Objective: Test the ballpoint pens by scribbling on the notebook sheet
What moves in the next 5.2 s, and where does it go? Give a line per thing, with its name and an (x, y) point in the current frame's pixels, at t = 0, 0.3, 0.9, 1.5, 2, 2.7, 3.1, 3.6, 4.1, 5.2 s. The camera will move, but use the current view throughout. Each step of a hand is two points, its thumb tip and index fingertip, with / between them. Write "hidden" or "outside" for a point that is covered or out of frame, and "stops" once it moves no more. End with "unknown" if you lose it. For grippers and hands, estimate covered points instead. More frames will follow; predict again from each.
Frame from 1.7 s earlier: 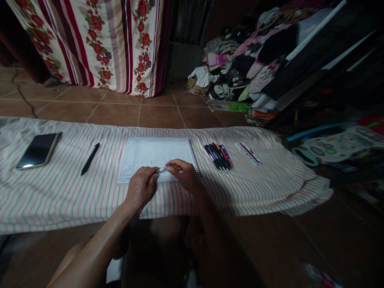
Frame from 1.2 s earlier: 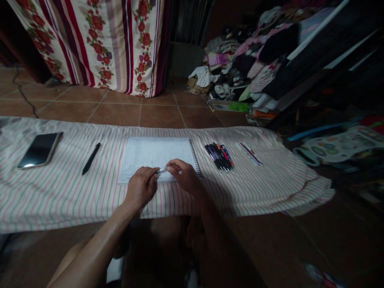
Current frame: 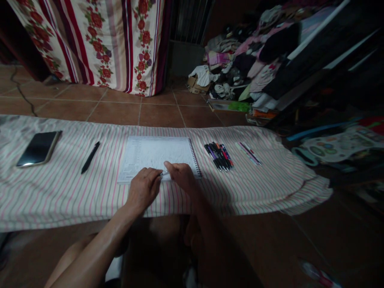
white pen with black grip: (163, 172) (163, 171) (161, 170) (160, 170) (161, 172) (160, 169) (161, 170) (161, 168) (161, 169) (158, 165)
left hand: (159, 176)/(163, 172) (160, 175)/(163, 170) (158, 175)/(161, 171) (156, 174)/(159, 170) (158, 174)/(161, 171) (157, 173)/(160, 170) (157, 173)/(159, 169) (157, 173)/(161, 170) (157, 173)/(160, 168) (155, 169)/(157, 165)
right hand: (166, 163)/(173, 178) (170, 159)/(167, 172) (167, 167)/(167, 170) (166, 166)/(164, 162) (166, 164)/(169, 173) (167, 167)/(163, 165) (165, 166)/(164, 164) (166, 165)/(164, 165) (165, 164)/(167, 169) (163, 160)/(161, 160)

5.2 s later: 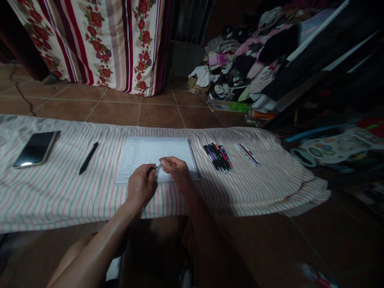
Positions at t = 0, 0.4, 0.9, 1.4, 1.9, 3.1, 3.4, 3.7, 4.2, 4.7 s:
white pen with black grip: (156, 166) (158, 166) (159, 166) (158, 164) (145, 167) (151, 155) (158, 155) (161, 152) (162, 158) (156, 162)
left hand: (154, 171)/(156, 167) (155, 170)/(158, 166) (157, 171)/(160, 166) (161, 166)/(159, 164) (139, 161)/(141, 157) (147, 155)/(144, 155) (151, 155)/(149, 157) (152, 168)/(154, 167) (152, 192)/(161, 189) (134, 187)/(139, 181)
right hand: (161, 161)/(159, 161) (162, 159)/(162, 161) (164, 159)/(163, 160) (165, 161)/(165, 156) (161, 171)/(155, 167) (163, 157)/(164, 151) (156, 153)/(153, 151) (161, 147)/(156, 149) (148, 155)/(154, 156) (142, 156)/(140, 157)

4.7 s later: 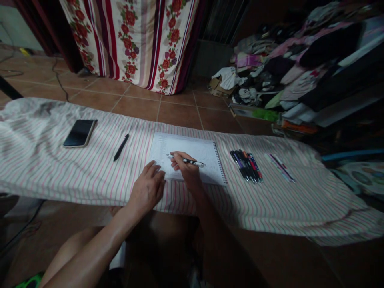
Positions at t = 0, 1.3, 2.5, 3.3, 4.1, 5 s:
white pen with black grip: (188, 161) (174, 145) hidden (174, 146) stops
left hand: (166, 182)/(171, 177) (159, 168)/(161, 167) stops
right hand: (176, 153)/(171, 154) (160, 143)/(161, 146) unknown

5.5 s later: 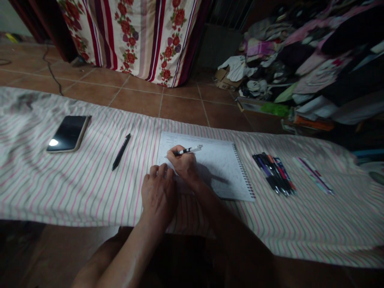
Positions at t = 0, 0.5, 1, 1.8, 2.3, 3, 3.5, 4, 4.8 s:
white pen with black grip: (185, 150) (184, 151) (184, 151) (184, 151) (184, 151) (229, 160) (283, 183) (314, 198) (364, 193)
left hand: (170, 180)/(171, 176) (169, 181)/(172, 180) (170, 180)/(171, 179) (170, 181)/(171, 179) (169, 180)/(171, 178) (177, 180)/(175, 178) (197, 188)/(192, 186) (205, 188)/(197, 185) (206, 191)/(199, 182)
right hand: (170, 152)/(171, 157) (171, 152)/(172, 156) (169, 153)/(170, 157) (170, 153)/(169, 156) (169, 153)/(170, 156) (207, 160)/(208, 155) (259, 176)/(257, 175) (290, 194)/(287, 191) (356, 203)/(358, 197)

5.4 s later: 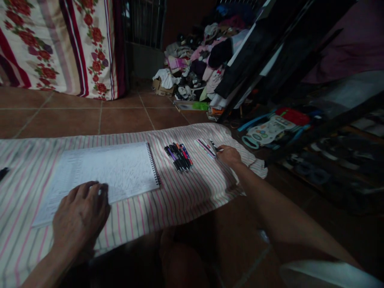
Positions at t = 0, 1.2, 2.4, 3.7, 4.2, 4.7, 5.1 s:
white pen with black grip: (214, 147) (206, 146) stops
black ballpoint pen: (3, 174) hidden outside (68, 176) (78, 177) (78, 178) (83, 174)
left hand: (105, 196)/(103, 189) (99, 191)/(102, 188) outside (78, 175)/(71, 170) (88, 176)/(84, 169) (88, 176)/(85, 170) (92, 174)/(93, 170)
right hand: (219, 153)/(218, 150) (165, 147)/(162, 144) (99, 177)/(89, 175) (93, 163)/(95, 165) (102, 162)/(103, 165) (102, 162)/(103, 165) (108, 159)/(109, 160)

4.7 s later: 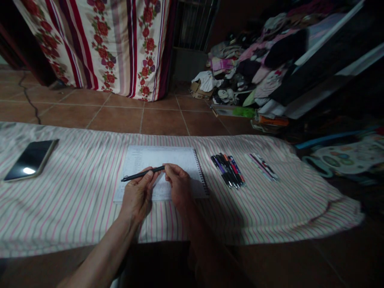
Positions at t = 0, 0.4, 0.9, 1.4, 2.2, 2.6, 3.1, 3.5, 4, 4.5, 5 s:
black ballpoint pen: (143, 174) (147, 171) (157, 171) (154, 170) (159, 174) (158, 176) (157, 171) (157, 169) (158, 170) (159, 172) (161, 173)
left hand: (151, 174)/(151, 168) (156, 173)/(156, 170) (158, 181)/(159, 169) (149, 181)/(152, 171) (156, 180)/(158, 173) (156, 180)/(157, 177) (156, 176)/(156, 171) (154, 177)/(157, 169) (155, 177)/(157, 168) (157, 178)/(158, 169) (160, 179)/(159, 171)
right hand: (165, 165)/(163, 166) (170, 163)/(167, 163) (165, 166)/(162, 165) (163, 166)/(162, 167) (165, 168)/(163, 170) (164, 169)/(162, 171) (165, 166)/(160, 165) (162, 168)/(160, 163) (163, 167)/(161, 164) (165, 167)/(163, 165) (166, 163)/(168, 179)

